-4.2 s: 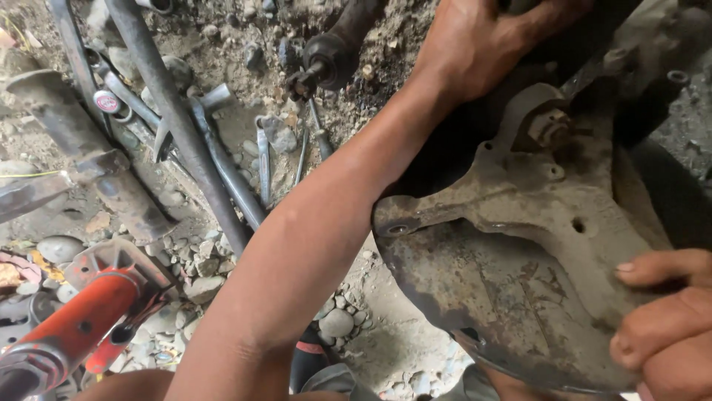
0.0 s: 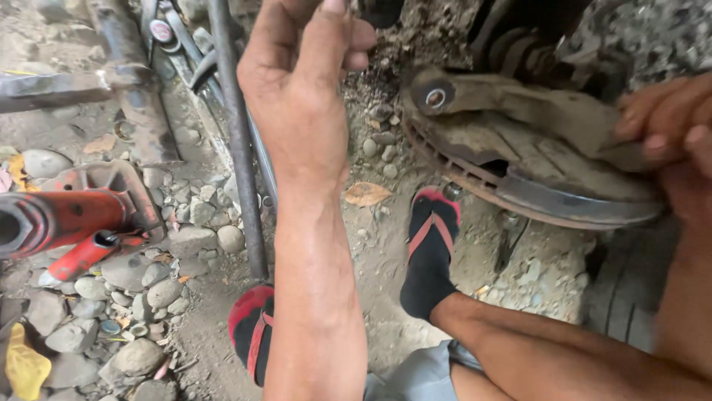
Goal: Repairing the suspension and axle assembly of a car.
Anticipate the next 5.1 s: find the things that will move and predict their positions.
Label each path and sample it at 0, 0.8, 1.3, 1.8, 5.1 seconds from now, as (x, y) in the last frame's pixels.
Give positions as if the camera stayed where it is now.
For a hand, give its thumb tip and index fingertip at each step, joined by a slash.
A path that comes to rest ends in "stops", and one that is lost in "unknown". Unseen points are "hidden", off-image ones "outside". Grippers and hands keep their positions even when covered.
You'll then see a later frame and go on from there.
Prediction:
steering knuckle with brake disc: (528, 145) (540, 138) (502, 138) stops
left hand: (334, 10)/outside (174, 21)/outside (157, 8)/(202, 7) (189, 9)/(206, 11) (93, 242)/(90, 228)
right hand: (692, 127)/(684, 145) outside outside outside (455, 127)/(400, 24)

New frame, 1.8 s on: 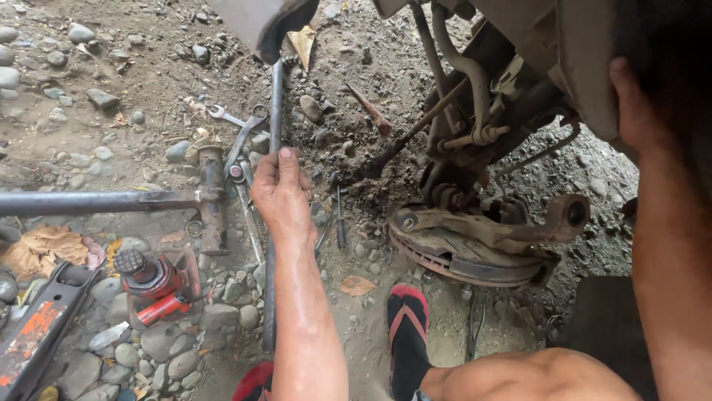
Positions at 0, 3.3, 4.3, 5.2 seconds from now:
left hand: (288, 152)/(294, 154) (122, 294)/(122, 281) (131, 284)/(130, 279) (121, 289)/(124, 281)
right hand: (620, 61)/(653, 28) (422, 223)/(399, 178) (301, 220)/(310, 220) (315, 218)/(319, 212)

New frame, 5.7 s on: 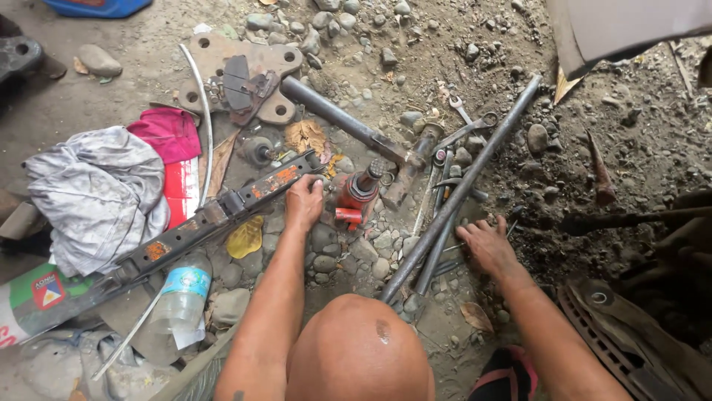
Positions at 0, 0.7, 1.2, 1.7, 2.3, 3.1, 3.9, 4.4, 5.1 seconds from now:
red hydraulic bottle jack: (358, 195) (358, 195) (358, 195) (367, 168) (383, 166) (382, 169) (379, 176) (377, 177) (367, 178)
L-shaped steel socket wrench: (460, 193) (458, 101) (324, 129) (320, 183) (306, 194) (313, 198) (380, 259) (464, 212) (464, 212)
left hand: (318, 185)/(322, 182) (443, 114)/(438, 100) (314, 153)/(313, 164) (311, 211)/(312, 193) (301, 226)/(299, 200) (308, 230)/(307, 204) (368, 272)/(365, 266) (341, 187)/(335, 190) (354, 112)/(345, 135)
right hand: (469, 238)/(463, 234) (483, 103)/(486, 107) (396, 131)/(415, 111) (358, 181)/(359, 138) (382, 184)/(380, 148) (381, 185)/(381, 148) (379, 193)/(379, 158) (375, 193)/(377, 155) (346, 130)/(357, 139)

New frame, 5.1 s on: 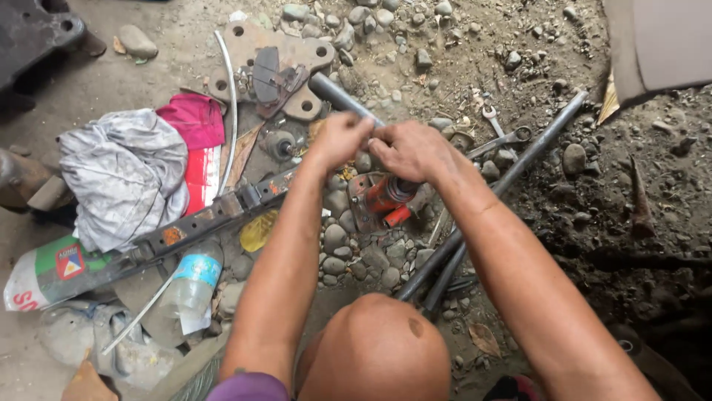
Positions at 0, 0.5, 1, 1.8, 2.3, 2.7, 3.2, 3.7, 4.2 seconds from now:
red hydraulic bottle jack: (388, 197) (394, 203) (389, 204) (385, 210) (386, 211) (387, 210) (386, 204) (390, 180) (383, 174)
left hand: (380, 128)/(369, 149) (481, 155)/(444, 161) (453, 144)/(431, 159) (433, 158)/(420, 160) (432, 161)/(421, 162) (434, 163)/(421, 161) (444, 162)/(424, 171) (427, 79)/(424, 85) (343, 176)/(337, 190)
right hand: (371, 147)/(381, 155) (456, 164)/(458, 147) (445, 184)/(455, 170) (417, 207)/(433, 202) (410, 205)/(424, 205) (406, 200)/(416, 203) (391, 143)/(394, 151) (402, 130)/(397, 131) (373, 178)/(389, 144)

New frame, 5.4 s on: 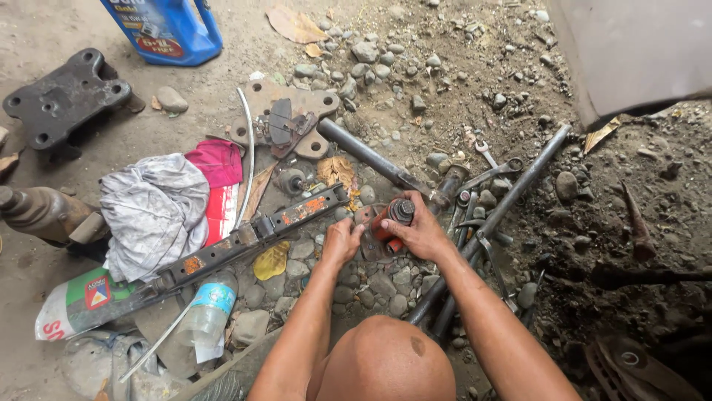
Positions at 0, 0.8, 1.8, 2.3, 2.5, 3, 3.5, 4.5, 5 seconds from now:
red hydraulic bottle jack: (392, 224) (392, 222) (595, 219) (580, 210) (601, 201) (573, 218) stops
left hand: (362, 228)/(356, 236) (360, 237)/(354, 241) (359, 242)/(358, 232) (362, 238)/(360, 235) (366, 213)/(365, 198) outside outside unknown
right hand: (378, 228)/(393, 201) (373, 228)/(403, 206) (586, 198)/(625, 200) (586, 202)/(615, 210) (605, 166)/(583, 177) (638, 64)/(646, 40) outside/(700, 114) (672, 200)/(593, 143) unknown

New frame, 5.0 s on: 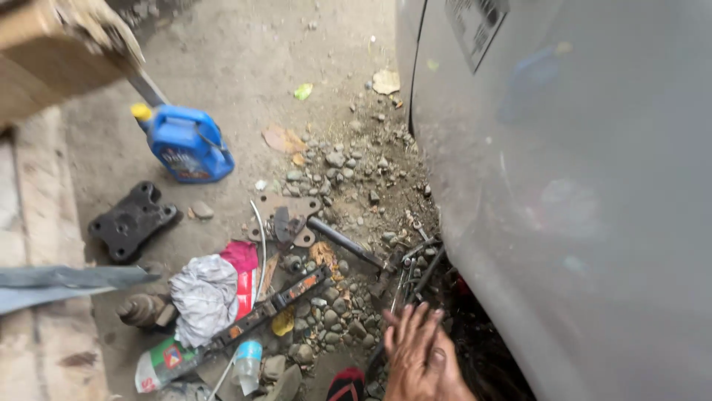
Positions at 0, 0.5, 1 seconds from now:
left hand: (436, 351)/(437, 309) (408, 397)/(411, 377) outside
right hand: (427, 309)/(395, 299) (435, 368)/(417, 338) outside/(478, 398)

